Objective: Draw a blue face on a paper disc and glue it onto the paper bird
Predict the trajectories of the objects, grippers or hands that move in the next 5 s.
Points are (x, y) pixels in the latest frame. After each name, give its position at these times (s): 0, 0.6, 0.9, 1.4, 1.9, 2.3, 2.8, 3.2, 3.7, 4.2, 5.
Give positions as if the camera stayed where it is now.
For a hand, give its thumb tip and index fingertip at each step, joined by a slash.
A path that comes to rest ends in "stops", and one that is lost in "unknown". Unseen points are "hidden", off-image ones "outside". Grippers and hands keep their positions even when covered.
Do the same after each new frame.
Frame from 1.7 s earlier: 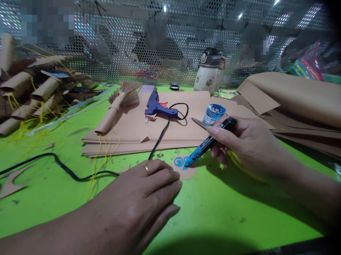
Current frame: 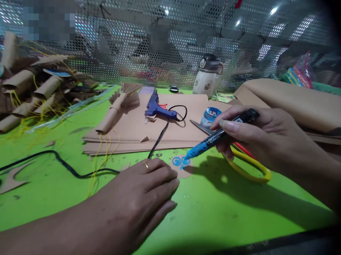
black marker with blue-painted tip: (221, 135) (228, 154) (225, 158) (221, 158) (224, 157) (223, 158) (222, 158) (225, 157) (224, 158) (220, 159) (222, 157)
left hand: (181, 196)/(185, 189) (179, 192)/(182, 188) (178, 191)/(182, 186) (178, 191)/(182, 186) (177, 193)/(182, 188) (178, 191)/(182, 187) (177, 190)/(181, 186) (178, 192)/(180, 187) (179, 193)/(182, 187) (177, 191)/(180, 188) (178, 190)/(181, 186)
right hand: (216, 127)/(217, 134) (217, 154)/(219, 151) (215, 159)/(217, 160) (213, 159)/(214, 162) (213, 158)/(216, 160) (214, 159)/(218, 163) (214, 158)/(218, 161) (216, 156)/(218, 161) (216, 156)/(218, 160) (212, 159)/(216, 164) (213, 154)/(217, 159)

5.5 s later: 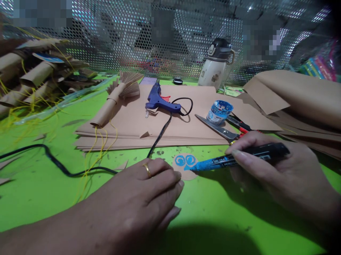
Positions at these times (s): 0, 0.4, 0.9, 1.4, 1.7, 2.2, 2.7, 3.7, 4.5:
black marker with blue-painted tip: (238, 159) (249, 150) (256, 140) (245, 155) (231, 159) (228, 157) (226, 160) (226, 161) (233, 159)
left hand: (180, 199)/(186, 193) (183, 196)/(186, 191) (182, 206)/(190, 195) (180, 209)/(183, 200) (182, 209)/(179, 205) (183, 208)/(184, 192) (181, 202)/(183, 189) (180, 198)/(183, 188) (180, 203)/(182, 192)
right hand: (225, 154)/(232, 162) (241, 143)/(243, 153) (255, 127)/(252, 137) (239, 144)/(243, 148) (228, 142)/(234, 152) (225, 141)/(224, 155) (222, 148)/(222, 159) (213, 155)/(226, 167) (219, 149)/(234, 167)

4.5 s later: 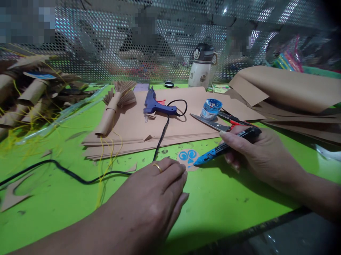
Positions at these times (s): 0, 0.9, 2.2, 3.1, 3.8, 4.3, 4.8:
black marker with blue-painted tip: (226, 147) (224, 141) (223, 153) (225, 151) (226, 152) (232, 146) (223, 152)
left hand: (190, 188)/(189, 181) (189, 190)/(186, 188) (189, 188)/(189, 179) (189, 185)/(190, 179) (190, 183)/(191, 176) (190, 187)/(190, 181) (188, 183)/(188, 179)
right hand: (215, 139)/(229, 153) (228, 140)/(223, 140) (221, 148)/(225, 162) (225, 144)/(228, 157) (226, 146)/(228, 157) (240, 140)/(230, 145) (224, 145)/(225, 151)

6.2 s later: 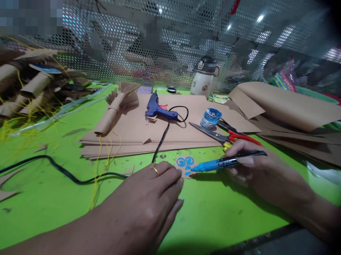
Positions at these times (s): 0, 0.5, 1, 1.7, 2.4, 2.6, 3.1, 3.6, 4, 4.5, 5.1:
black marker with blue-painted tip: (228, 162) (288, 104) (250, 103) (223, 103) (261, 115) (235, 150) (225, 154) (223, 155) (225, 155) (225, 154) (231, 162)
left hand: (185, 194)/(186, 187) (176, 195)/(181, 197) (176, 194)/(182, 194) (177, 192)/(185, 192) (182, 194)/(184, 193) (186, 193)/(187, 187) (184, 189)/(187, 186) (185, 187)/(186, 181) (183, 191)/(185, 183) stops
right hand: (236, 157)/(231, 158) (291, 89)/(280, 101) unknown

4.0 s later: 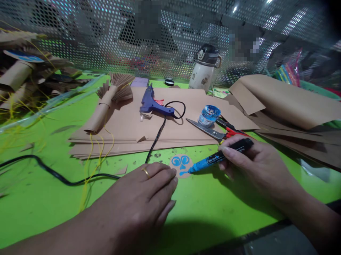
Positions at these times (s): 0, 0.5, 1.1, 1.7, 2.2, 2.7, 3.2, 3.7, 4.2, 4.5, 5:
black marker with blue-painted tip: (220, 157) (220, 157) (226, 164) (229, 171) (229, 172) (231, 171) (230, 171) (225, 171) (228, 163) (220, 165) (224, 159)
right hand: (219, 149)/(223, 154) (220, 151)/(223, 153) (224, 164)/(225, 164) (226, 174)/(228, 172) (225, 175)/(227, 173) (227, 175)/(227, 172) (230, 173)/(229, 172) (223, 175)/(222, 172) (226, 164)/(226, 163) (220, 165)/(221, 164) (220, 157)/(226, 161)

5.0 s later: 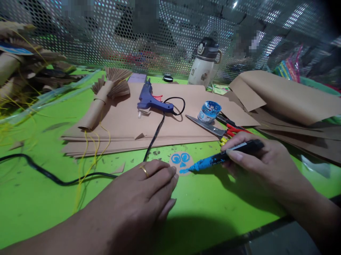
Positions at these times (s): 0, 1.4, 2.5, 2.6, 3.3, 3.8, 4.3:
right hand: (221, 153)/(227, 157) (216, 150)/(224, 155) (222, 148)/(228, 157) (225, 145)/(230, 155) (217, 154)/(226, 158) (225, 143)/(233, 153) (219, 154)/(229, 157)

